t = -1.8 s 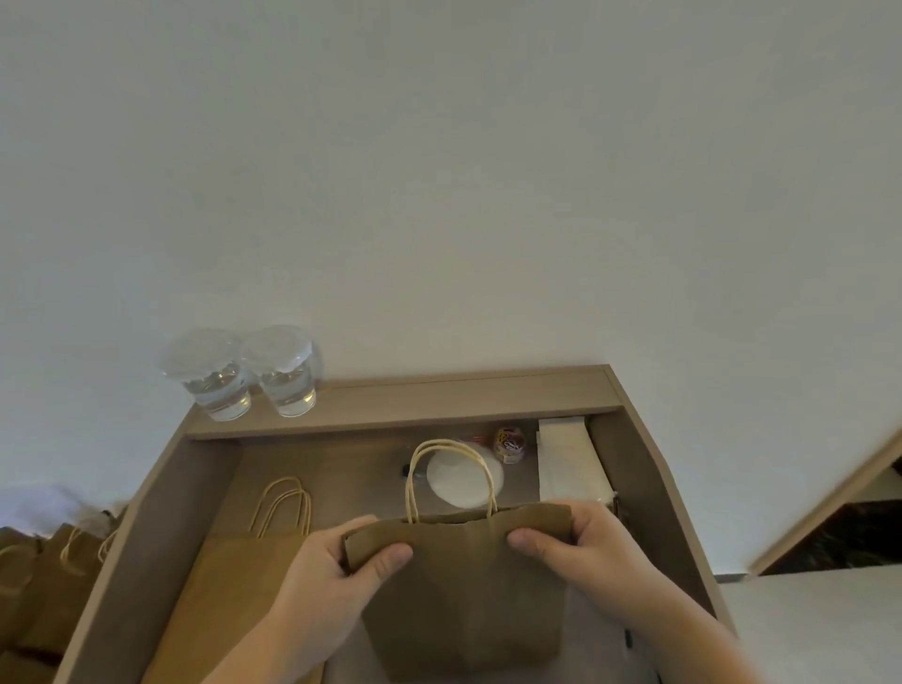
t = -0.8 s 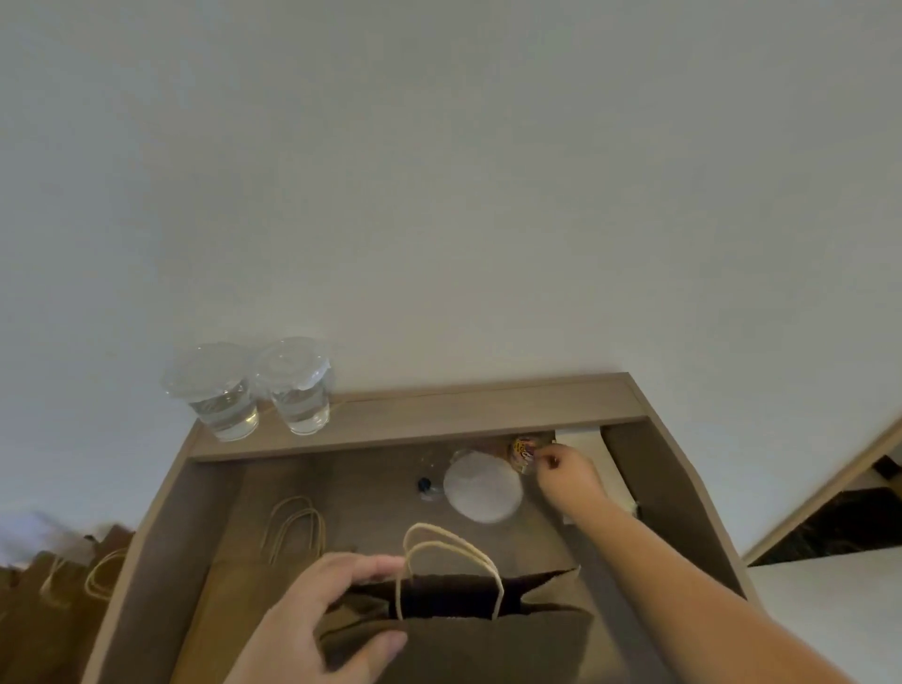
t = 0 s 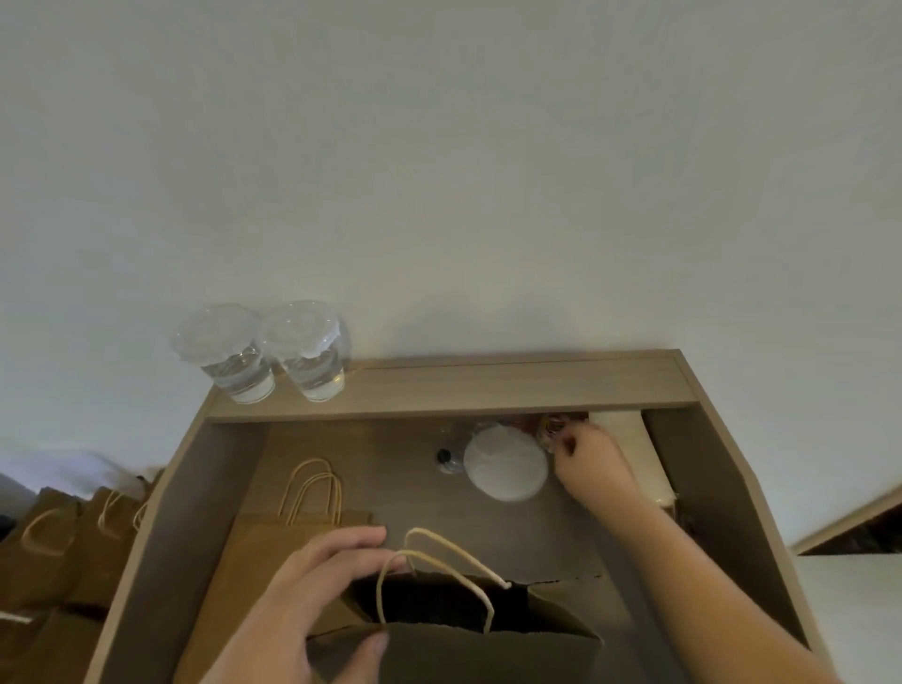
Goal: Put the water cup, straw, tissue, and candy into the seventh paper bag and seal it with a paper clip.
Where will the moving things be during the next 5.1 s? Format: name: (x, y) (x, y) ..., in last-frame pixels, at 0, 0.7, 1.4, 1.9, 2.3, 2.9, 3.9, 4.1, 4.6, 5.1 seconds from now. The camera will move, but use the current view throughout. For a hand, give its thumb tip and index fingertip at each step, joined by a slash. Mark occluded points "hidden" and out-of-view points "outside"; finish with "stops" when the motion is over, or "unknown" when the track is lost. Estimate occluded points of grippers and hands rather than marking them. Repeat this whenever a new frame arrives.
brown paper bag with handles: (458, 642) outside outside outside outside outside outside outside outside outside
red paper clip: hidden (442, 546) (445, 563) (449, 560) (484, 548) (463, 639) (445, 642) (449, 642) (446, 639) (448, 656)
left hand: (391, 648)/(410, 549) (437, 562)/(441, 552) (442, 568)/(450, 579) (438, 551)/(449, 570) (370, 588)/(436, 541) (449, 662)/(446, 633) (447, 651)/(442, 647) (446, 659)/(443, 648) (431, 660)/(443, 646) (426, 662)/(428, 589)
right hand: (556, 450)/(552, 453) (451, 534)/(450, 541) (458, 561)/(453, 557) (461, 566)/(454, 561) (500, 551)/(493, 550) (472, 627)/(472, 634) (437, 645)/(446, 648) (442, 649)/(449, 631) (452, 633)/(454, 620) (462, 598)/(461, 595)

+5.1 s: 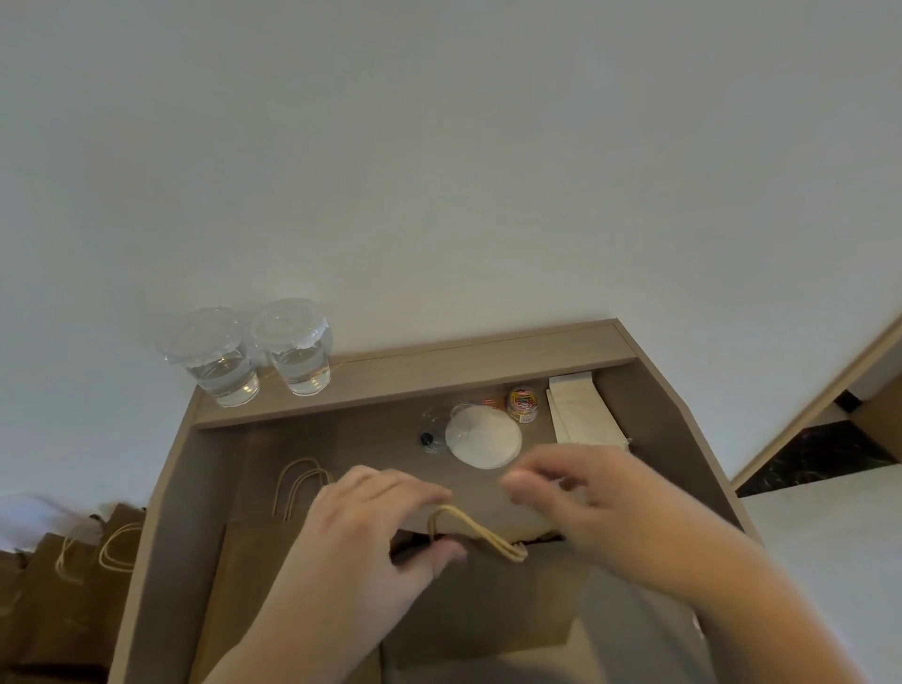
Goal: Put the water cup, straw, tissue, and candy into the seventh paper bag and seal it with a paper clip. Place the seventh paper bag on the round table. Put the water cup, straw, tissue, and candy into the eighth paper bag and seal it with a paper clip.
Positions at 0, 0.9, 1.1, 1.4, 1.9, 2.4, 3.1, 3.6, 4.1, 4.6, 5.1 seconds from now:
brown paper bag with handles: (482, 599) (533, 592) outside outside hidden outside outside outside outside stops
brown paper bag with handles: (254, 581) (254, 581) (254, 581) (254, 581) (254, 581) (254, 581) (254, 581) (254, 581) (254, 581) (254, 581) outside
red paper clip: (487, 546) (508, 549) outside hidden hidden hidden hidden hidden hidden hidden hidden
left hand: (468, 558)/(457, 508) (440, 647)/(422, 607) outside unknown
right hand: (498, 486)/(489, 500) (587, 497)/(573, 507) (514, 649)/(510, 627) unknown

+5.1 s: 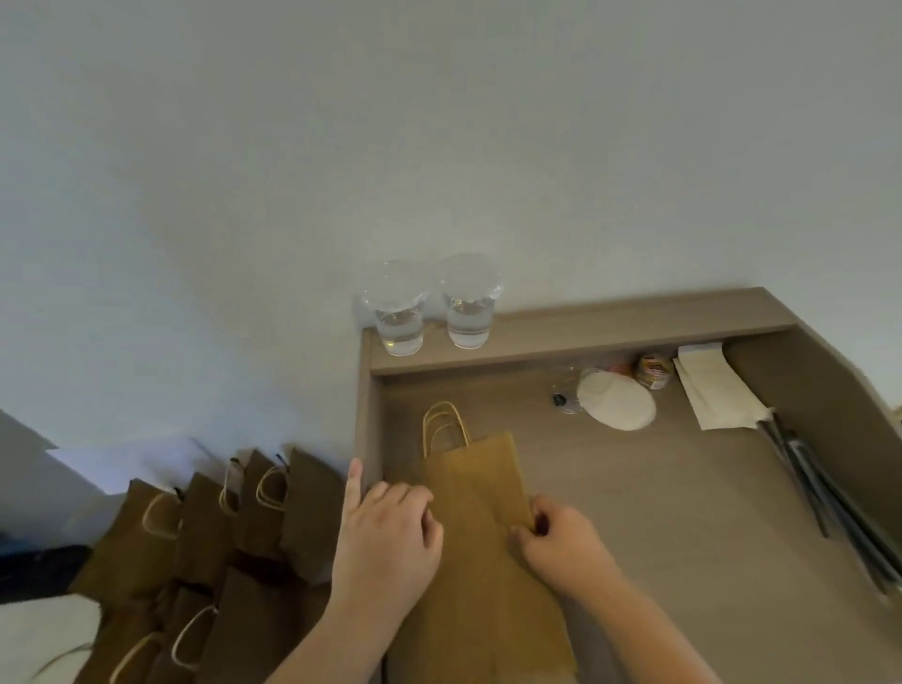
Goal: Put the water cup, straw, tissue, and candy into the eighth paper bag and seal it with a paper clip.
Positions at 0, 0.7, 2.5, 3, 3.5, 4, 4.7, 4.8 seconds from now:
brown paper bag with handles: (476, 557) (619, 392) (742, 416) (716, 455) (699, 451) (608, 424) (555, 443) (557, 450)
clear lidded water cup: (471, 300) (471, 300) (471, 300) (471, 300) (471, 300) (471, 300) (485, 304) (512, 296)
left hand: (432, 517)/(433, 515) (552, 375)/(604, 423) (729, 431)/(740, 398) (595, 444)/(607, 394) (566, 428)/(576, 382) (543, 419)/(546, 418) (486, 456)/(510, 472) (485, 448)/(501, 483)
right hand: (515, 534)/(529, 539) (663, 495)/(696, 493) (729, 438)/(718, 412) (809, 443)/(781, 445) (831, 442)/(781, 412) (785, 386)/(714, 369) (463, 302)/(475, 245) (493, 288)/(499, 222)

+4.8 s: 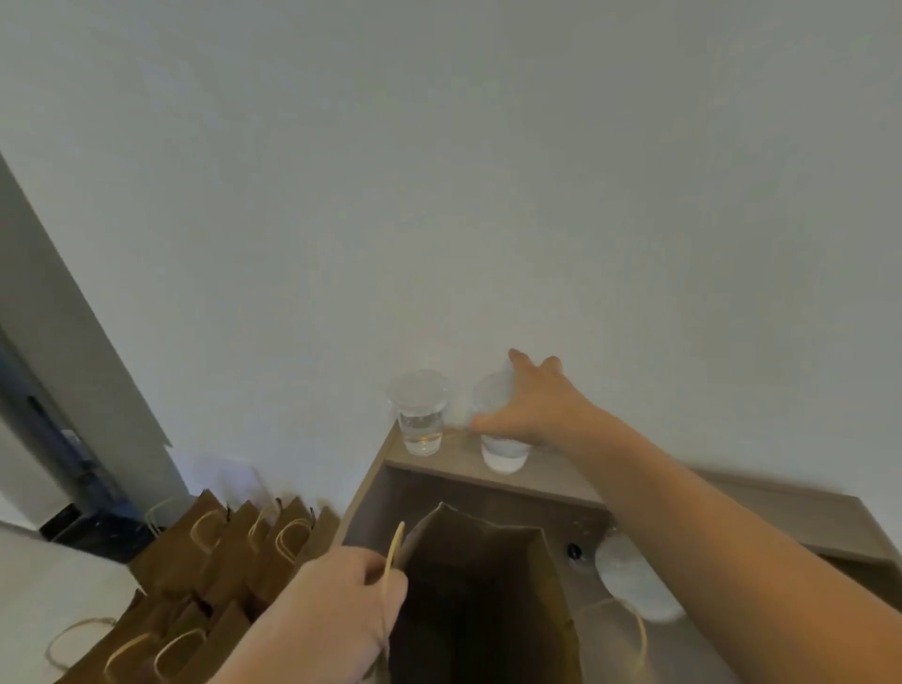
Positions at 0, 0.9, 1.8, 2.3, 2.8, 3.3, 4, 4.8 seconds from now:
brown paper bag with handles: (476, 599) outside outside outside outside outside outside outside
clear lidded water cup: (503, 427) (650, 674) outside stops
black wrapped straw: hidden hidden outside outside (838, 652) (770, 648) (697, 645) hidden
white tissue: (826, 596) (826, 596) (826, 596) (826, 596) (826, 596) (826, 596) (763, 596) (676, 551)
left hand: (402, 569)/(401, 610) (633, 643)/(632, 678) (649, 634)/(649, 611) (657, 638)/(653, 611) (659, 645)/(668, 640) (645, 627)/(643, 605) (664, 654)/(664, 596) (659, 652)/(681, 607)
right hand: (464, 419)/(509, 357) outside/(661, 644) outside outside outside outside (760, 614)/(773, 598) (791, 626)/(732, 600)

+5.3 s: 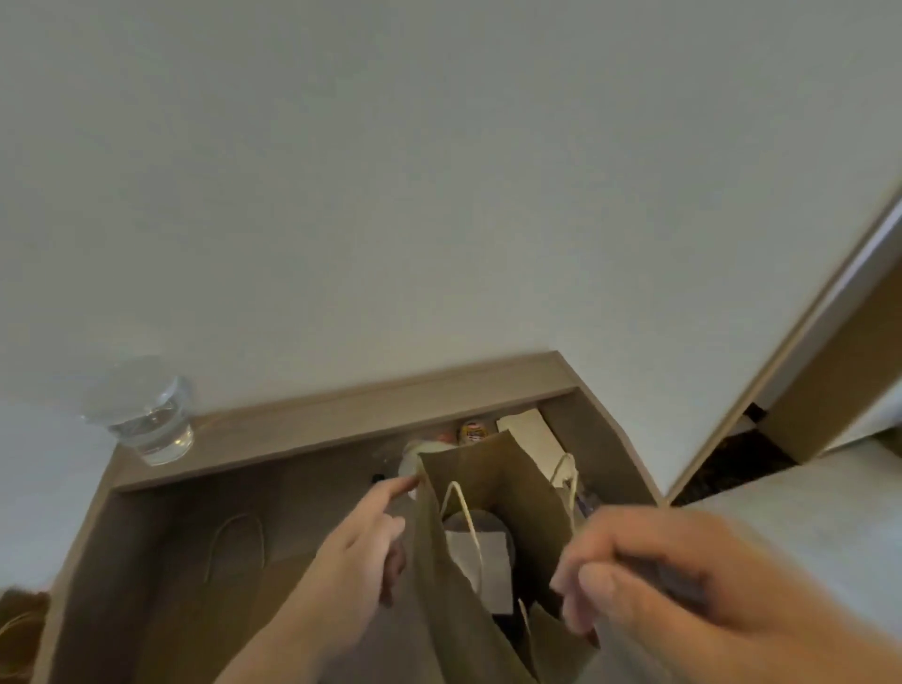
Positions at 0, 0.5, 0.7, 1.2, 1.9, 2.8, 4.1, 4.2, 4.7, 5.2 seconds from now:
brown paper bag with handles: (493, 564) (478, 549) (473, 545) (470, 546) (475, 545) (473, 567) (449, 606) (453, 611) (456, 623) (455, 618)
white tissue: (479, 568) (480, 558) (481, 554) (483, 542) (514, 520) hidden hidden hidden hidden hidden

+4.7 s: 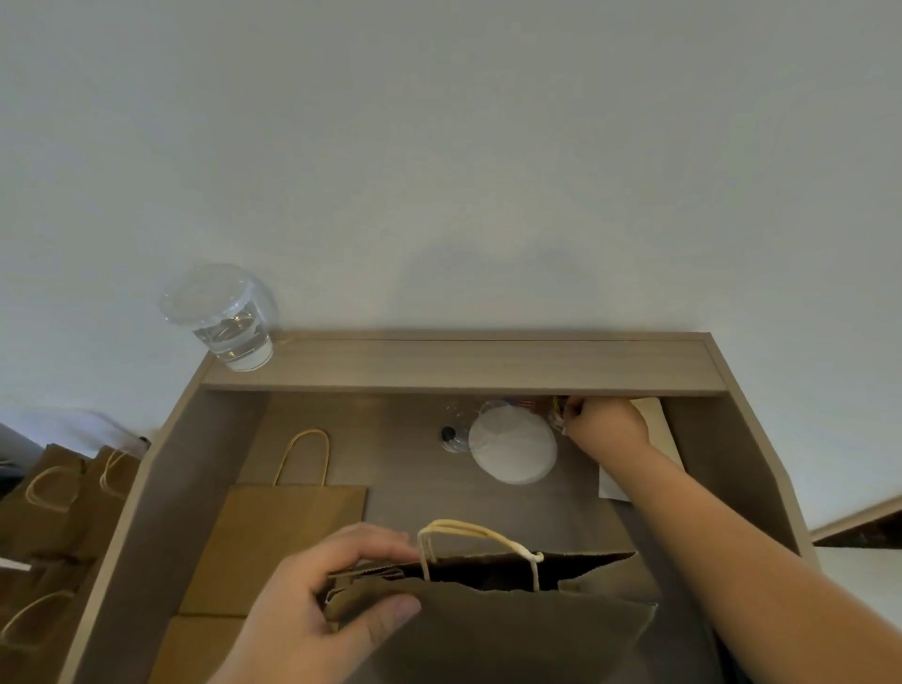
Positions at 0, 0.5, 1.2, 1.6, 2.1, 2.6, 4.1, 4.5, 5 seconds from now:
brown paper bag with handles: (490, 621) (492, 617) (501, 604) stops
blue paper clip: hidden hidden (565, 496) (586, 523) (591, 525) (613, 551) (508, 461) (473, 443) (502, 480)
reddish paper clip: hidden hidden hidden hidden (580, 513) (612, 525) hidden hidden hidden
left hand: (418, 599)/(415, 547) (416, 604)/(417, 543) (499, 472)/(522, 457) (615, 564)/(604, 521) (564, 534)/(577, 539) (590, 555)/(605, 558) (483, 473)/(498, 446) (438, 452)/(465, 426) (479, 482)/(507, 468)
right hand: (579, 404)/(579, 419) (576, 406)/(578, 418) (571, 485)/(559, 489) (589, 510)/(586, 516) (601, 536)/(597, 538) (627, 559)/(628, 561) (580, 426)/(578, 425) (581, 421)/(574, 412) (512, 488)/(509, 472)

